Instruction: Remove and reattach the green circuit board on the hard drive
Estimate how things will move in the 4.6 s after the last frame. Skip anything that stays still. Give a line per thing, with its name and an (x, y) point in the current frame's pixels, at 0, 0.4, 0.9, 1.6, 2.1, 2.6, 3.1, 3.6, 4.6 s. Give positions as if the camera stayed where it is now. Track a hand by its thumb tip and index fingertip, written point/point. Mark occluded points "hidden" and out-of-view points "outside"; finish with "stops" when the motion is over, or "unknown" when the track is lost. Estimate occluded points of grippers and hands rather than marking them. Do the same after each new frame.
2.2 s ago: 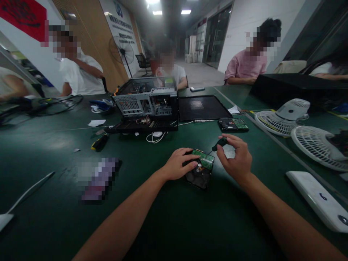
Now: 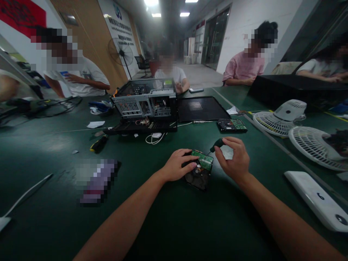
black hard drive: (199, 173) (199, 173) (199, 173) (199, 173) (199, 172) (199, 172) (199, 172) (202, 172) (199, 157)
green circuit board: (203, 160) (203, 160) (203, 160) (203, 160) (203, 160) (203, 160) (203, 160) (204, 160) (200, 146)
dark green-handled screwdriver: (216, 146) (216, 146) (216, 147) (216, 147) (215, 146) (217, 147) (219, 148) (216, 158) hidden
right hand: (216, 148)/(223, 140) (218, 148)/(224, 139) (217, 149)/(224, 139) (215, 148)/(225, 141) (219, 147)/(224, 139) (219, 148)/(224, 139) (223, 144)/(229, 136) (223, 151)/(223, 146) (207, 148)/(191, 149)

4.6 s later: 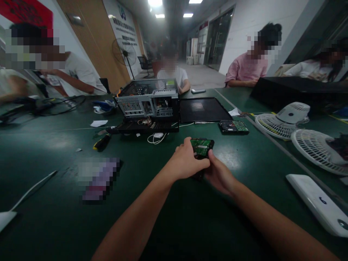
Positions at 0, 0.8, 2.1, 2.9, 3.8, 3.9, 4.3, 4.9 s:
black hard drive: (201, 158) (259, 144) (242, 146) (177, 149) (174, 152) stops
green circuit board: (202, 147) (253, 134) hidden (233, 145) stops
dark green-handled screwdriver: hidden (219, 174) hidden (201, 171) stops
left hand: (211, 160)/(195, 137) (222, 171)/(220, 160) (212, 162)/(207, 153) (187, 159)/(174, 133) (184, 167)/(176, 140) stops
right hand: (209, 149)/(193, 150) (262, 128)/(252, 137) (248, 134)/(236, 137) (233, 136)/(231, 135) (232, 134)/(236, 138) (237, 134)/(241, 139) (246, 137)/(246, 145) (251, 149)/(247, 139)

